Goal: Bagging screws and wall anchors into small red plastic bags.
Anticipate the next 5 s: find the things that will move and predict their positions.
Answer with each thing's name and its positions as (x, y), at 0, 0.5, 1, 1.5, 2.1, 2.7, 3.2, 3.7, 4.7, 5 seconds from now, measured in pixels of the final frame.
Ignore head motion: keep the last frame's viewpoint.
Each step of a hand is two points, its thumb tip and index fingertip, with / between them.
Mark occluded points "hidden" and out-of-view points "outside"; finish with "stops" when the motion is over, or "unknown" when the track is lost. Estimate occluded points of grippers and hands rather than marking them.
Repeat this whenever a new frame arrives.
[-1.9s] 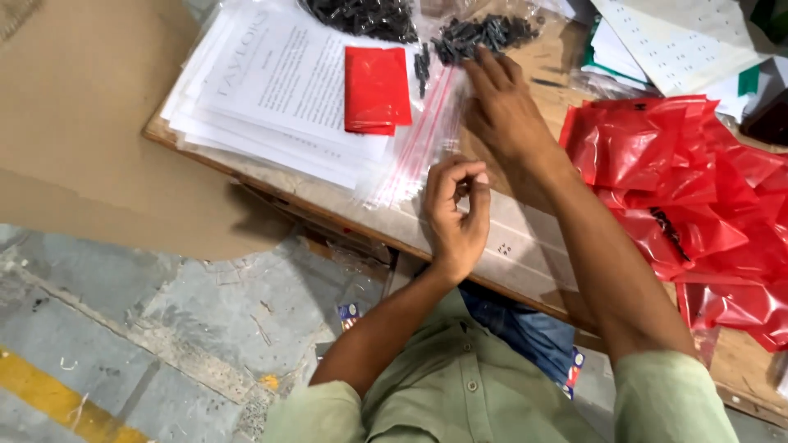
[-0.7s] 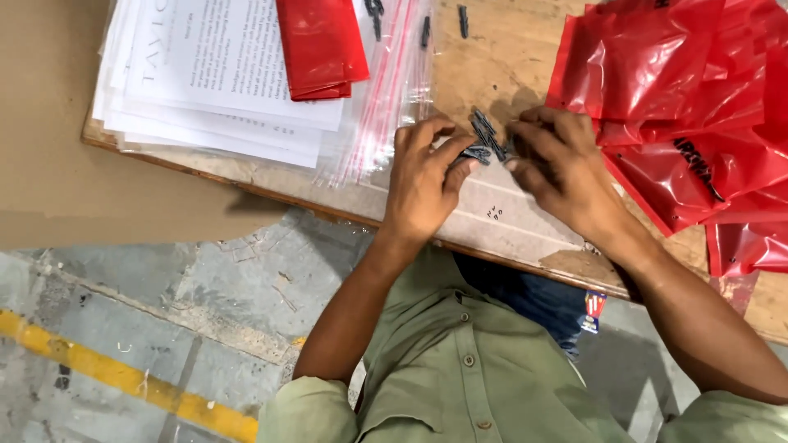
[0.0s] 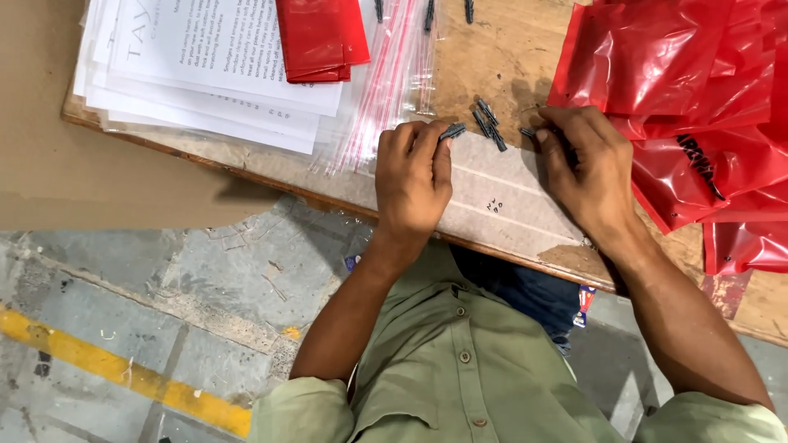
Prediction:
bunch of grey wall anchors: (488, 124) (488, 124) (461, 132) (450, 136) (449, 136) (453, 141) (461, 142) (462, 146) (515, 156) (520, 153)
left hand: (445, 145)/(445, 123) (446, 146)/(445, 126) (449, 146)/(447, 127) (435, 158)/(439, 116) (432, 144)/(432, 116) (433, 142)/(432, 113) (438, 144)/(437, 117) (467, 159)/(464, 129) (518, 194)/(507, 139) (511, 192)/(494, 137)
right hand: (540, 138)/(542, 112) (524, 158)/(525, 137) (480, 145)/(477, 116) (539, 132)/(519, 110) (474, 156)/(462, 132) (480, 158)/(464, 135) (542, 125)/(514, 94) (564, 160)/(557, 105) (531, 169)/(526, 118) (484, 60)/(488, 26)

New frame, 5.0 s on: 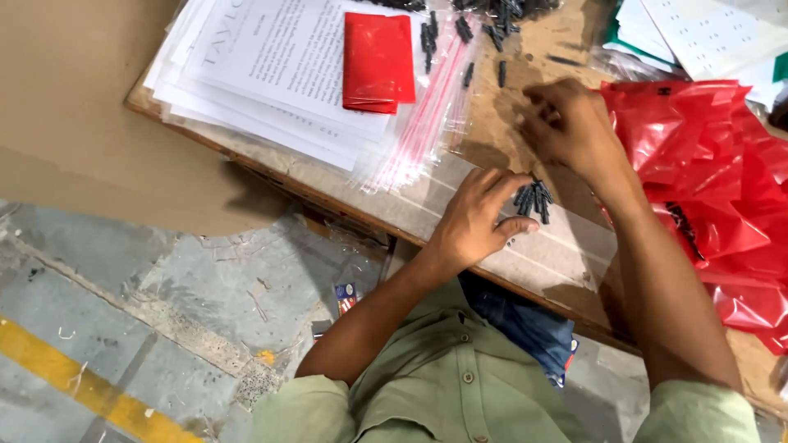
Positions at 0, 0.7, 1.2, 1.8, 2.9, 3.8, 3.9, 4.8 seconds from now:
bunch of grey wall anchors: (533, 199) (533, 199) (533, 199) (533, 199) (533, 199) (533, 199) (533, 199) (546, 185)
left hand: (538, 227)/(529, 179) (534, 229)/(528, 188) (530, 225)/(527, 186) (530, 219)/(530, 186) (542, 213)/(550, 176) (543, 211)/(549, 194) (541, 206)/(549, 193) (533, 207)/(539, 186)
right hand: (523, 115)/(529, 89) (497, 66)/(477, 48) (474, 73)/(458, 71) (504, 88)/(468, 71) (538, 134)/(534, 115) (552, 144)/(550, 130) (553, 146)/(552, 131) (569, 170)/(553, 150)

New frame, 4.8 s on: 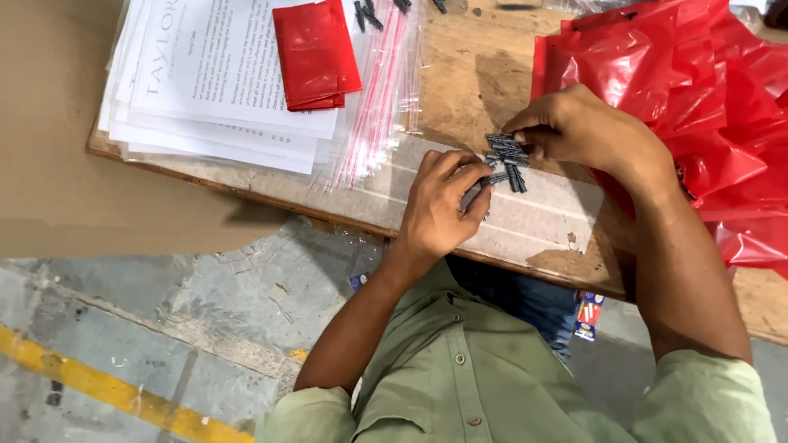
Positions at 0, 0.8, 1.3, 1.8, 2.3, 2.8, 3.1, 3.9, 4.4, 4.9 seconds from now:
bunch of grey wall anchors: (506, 161) (491, 171) (484, 170) (486, 169) (482, 166) (495, 158) (497, 160) (544, 146) (576, 137) (566, 145)
left hand: (488, 190)/(489, 169) (479, 194)/(474, 160) (480, 192)/(473, 160) (482, 191)/(474, 161) (476, 190)/(472, 160) (458, 170)/(465, 146) (462, 168)/(465, 144) (464, 169)/(469, 146) (573, 186)/(535, 118) (571, 155)/(563, 101)
right hand: (524, 143)/(505, 125) (392, 16)/(387, 5) (377, 22)/(382, 9) (426, 30)/(411, 13) (438, 74)/(406, 71) (514, 129)/(498, 108) (488, 194)/(481, 158) (487, 151)/(497, 147) (585, 84)/(570, 100) (584, 118)/(558, 109)

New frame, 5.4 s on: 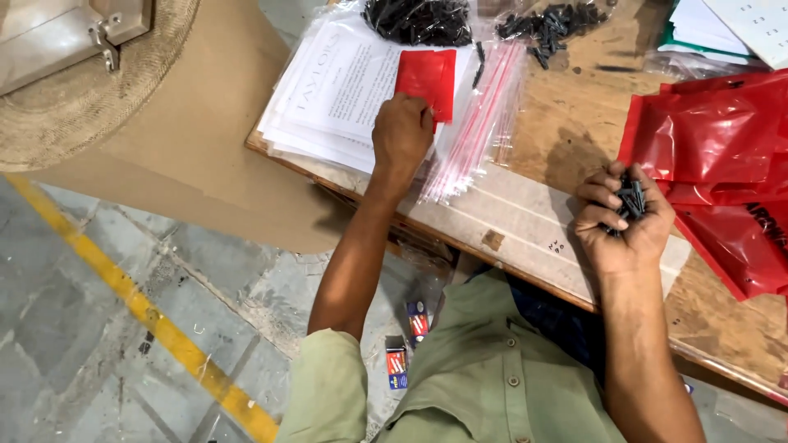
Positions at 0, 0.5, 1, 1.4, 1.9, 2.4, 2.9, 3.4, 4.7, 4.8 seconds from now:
bunch of grey wall anchors: (629, 201) (628, 200) (630, 201) (622, 204) (626, 218) (645, 220) (666, 210) (667, 177) hidden hidden
small red plastic bag: (426, 82) (430, 81) (416, 71) (391, 70) (483, 115) (537, 176) (558, 193) (580, 197) (569, 200) (566, 201)
left hand: (429, 112)/(424, 110) (436, 119)/(424, 98) (403, 96)/(392, 66) (385, 68)/(379, 63) (496, 139)/(471, 109) (551, 179)/(542, 181) (562, 196)/(563, 154) (595, 188)/(590, 190) (582, 170)/(589, 156) (579, 169)/(587, 155)
right hand: (640, 168)/(622, 173) (639, 170)/(621, 175) (639, 172)/(621, 176) (634, 172)/(616, 177) (643, 184)/(622, 185) (677, 193)/(657, 180) (696, 178)/(678, 178) (704, 140)/(677, 149) (591, 220)/(595, 185) (600, 210)/(598, 183)

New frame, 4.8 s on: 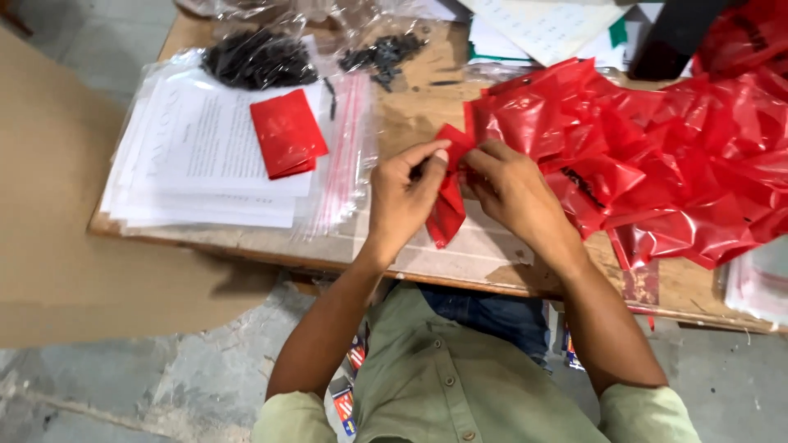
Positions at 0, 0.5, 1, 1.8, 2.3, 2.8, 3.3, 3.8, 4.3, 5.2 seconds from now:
small red plastic bag: (448, 185) (573, 109) hidden hidden hidden hidden hidden hidden hidden hidden
left hand: (444, 155)/(448, 141) (524, 200)/(496, 143) (462, 172)/(442, 125) (356, 133)/(348, 110) (362, 145)/(357, 119) (365, 143)/(358, 127) (366, 140)/(365, 127) (384, 156)/(383, 139) (389, 159)/(383, 138) (376, 147)/(371, 130)
right hand: (474, 185)/(465, 163) (582, 147)/(559, 111) (446, 105)/(434, 83) (381, 139)/(366, 109) (382, 92)/(379, 83) (362, 96)/(346, 81) (392, 117)/(385, 108) (407, 147)/(397, 134) (410, 182)/(402, 170) (392, 131)/(389, 117)

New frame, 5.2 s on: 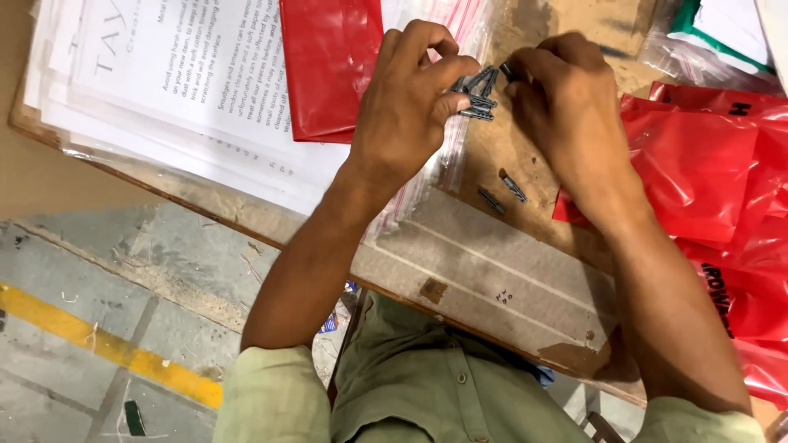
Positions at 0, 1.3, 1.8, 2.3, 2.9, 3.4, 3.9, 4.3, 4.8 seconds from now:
bunch of grey wall anchors: (478, 94) (470, 92) (482, 77) (482, 77) (482, 77) (477, 75) (490, 91) stops
small bunch of grey wall anchors: hidden hidden (476, 167) (494, 178) (511, 214) stops
left hand: (471, 103)/(476, 69) (441, 69)/(449, 44) (431, 65)/(448, 45) (443, 61)/(461, 44) (444, 59)/(457, 46) (429, 66)/(448, 45) (428, 64)/(446, 46) (432, 66)/(448, 51) (434, 63)/(450, 51)
right hand: (512, 88)/(518, 56) (475, 135)/(467, 103) (495, 175)/(479, 152) (525, 185)/(511, 151) (518, 230)/(509, 208) (491, 87)/(463, 47) (498, 106)/(485, 79) (508, 107)/(505, 70) (516, 114)/(509, 71)

